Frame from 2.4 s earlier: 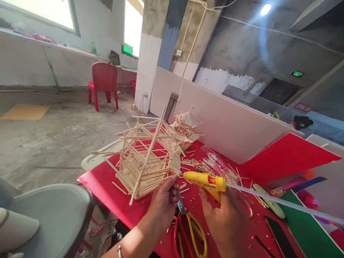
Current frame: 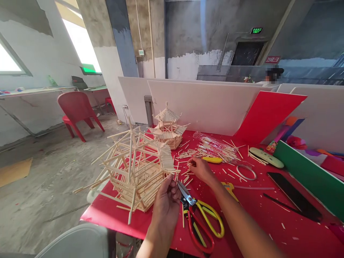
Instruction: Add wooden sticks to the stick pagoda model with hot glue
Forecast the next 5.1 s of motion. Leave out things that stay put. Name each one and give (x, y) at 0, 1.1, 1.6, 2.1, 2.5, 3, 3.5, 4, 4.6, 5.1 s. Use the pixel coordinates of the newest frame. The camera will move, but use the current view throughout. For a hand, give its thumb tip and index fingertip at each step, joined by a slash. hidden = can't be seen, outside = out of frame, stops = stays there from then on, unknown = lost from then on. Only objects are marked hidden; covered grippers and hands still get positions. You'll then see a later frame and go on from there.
short wooden stick: (175, 176) (176, 177) (175, 177) (175, 180) (177, 181) (180, 182) (179, 179) (179, 179) (182, 183) (179, 188)
short wooden stick: (188, 163) (185, 173) (177, 176) (177, 180) (179, 181) (200, 173) hidden hidden hidden hidden
short wooden stick: hidden hidden hidden hidden hidden hidden (189, 173) (186, 172) (185, 184) (183, 193)
left hand: (173, 175)/(171, 180) (173, 175)/(171, 181) (173, 178)/(171, 183) (176, 183)/(174, 187) (177, 184)/(175, 188) (182, 185)/(181, 186) (179, 181)/(178, 184) (178, 182)/(177, 184) (186, 184)/(182, 183) (184, 191)/(182, 197)
right hand: (186, 165)/(188, 162) (188, 175)/(187, 177) (180, 178)/(178, 177) (182, 180)/(179, 180) (182, 184)/(180, 181) (202, 173)/(202, 175) (198, 171)/(199, 167) (184, 174)/(184, 168) (188, 181)/(184, 183) (184, 189)/(181, 193)

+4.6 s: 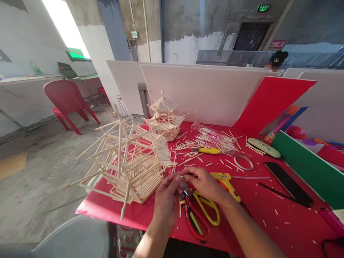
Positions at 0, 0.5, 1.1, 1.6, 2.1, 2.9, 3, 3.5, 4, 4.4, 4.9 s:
short wooden stick: (178, 176) (174, 182) (166, 186) (153, 203) (158, 197) (168, 184) (167, 182) (163, 174) (164, 170) (165, 168) (166, 168)
short wooden stick: (182, 176) (179, 186) (187, 183) (175, 203) (174, 197) (171, 185) (170, 183) (170, 176) (171, 172) (169, 170) (170, 169)
left hand: (182, 177)/(178, 176) (180, 186)/(178, 191) (168, 185)/(167, 186) (158, 204)/(155, 203) (164, 213)/(162, 203) (171, 189)/(170, 190) (169, 186)/(168, 189) (165, 175)/(162, 183) (167, 170)/(163, 177) stops
right hand: (185, 174)/(180, 175) (180, 183)/(177, 187) (190, 182)/(189, 183) (177, 202)/(175, 203) (165, 209)/(162, 212) (175, 189)/(170, 186) (174, 186)/(169, 184) (173, 180)/(169, 177) (174, 175)/(172, 174) (173, 173)/(170, 172) (174, 172)/(171, 171)

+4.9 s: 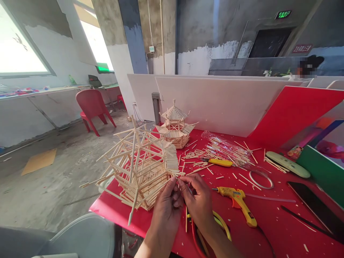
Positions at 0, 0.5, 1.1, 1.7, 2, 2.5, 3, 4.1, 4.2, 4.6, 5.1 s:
yellow hot glue gun: (237, 196) (237, 196) (237, 196) (234, 195) (240, 178) (199, 161) (193, 163) (192, 164) (192, 164) (192, 165) (196, 167)
right hand: (182, 181)/(179, 180) (191, 182)/(189, 181) (245, 207)/(248, 205) (243, 211)/(239, 200) (238, 192)/(235, 186) (201, 169)/(208, 161) (205, 170)/(203, 161) (205, 170)/(203, 165) (205, 170)/(203, 165) (206, 170)/(203, 165) (210, 172)/(206, 167)

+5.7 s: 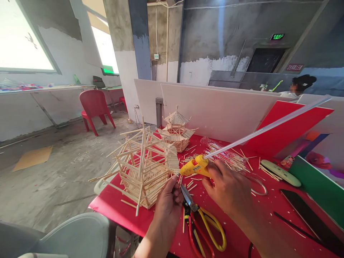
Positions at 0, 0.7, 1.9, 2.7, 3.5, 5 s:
yellow hot glue gun: (198, 166) (198, 165) (208, 170) (243, 209) (248, 209) (248, 209)
right hand: (209, 173)/(207, 168) (208, 172)/(207, 166) (215, 179)/(217, 169) (241, 214)/(252, 215) (203, 197)/(201, 194) (180, 178)/(179, 177)

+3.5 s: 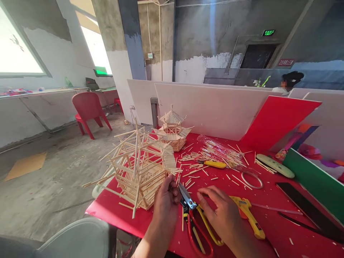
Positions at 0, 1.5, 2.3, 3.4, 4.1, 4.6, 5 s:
right hand: (200, 195)/(198, 192) (177, 178)/(175, 177) (178, 177)/(175, 177) (177, 177)/(175, 176) (180, 176)/(177, 175) stops

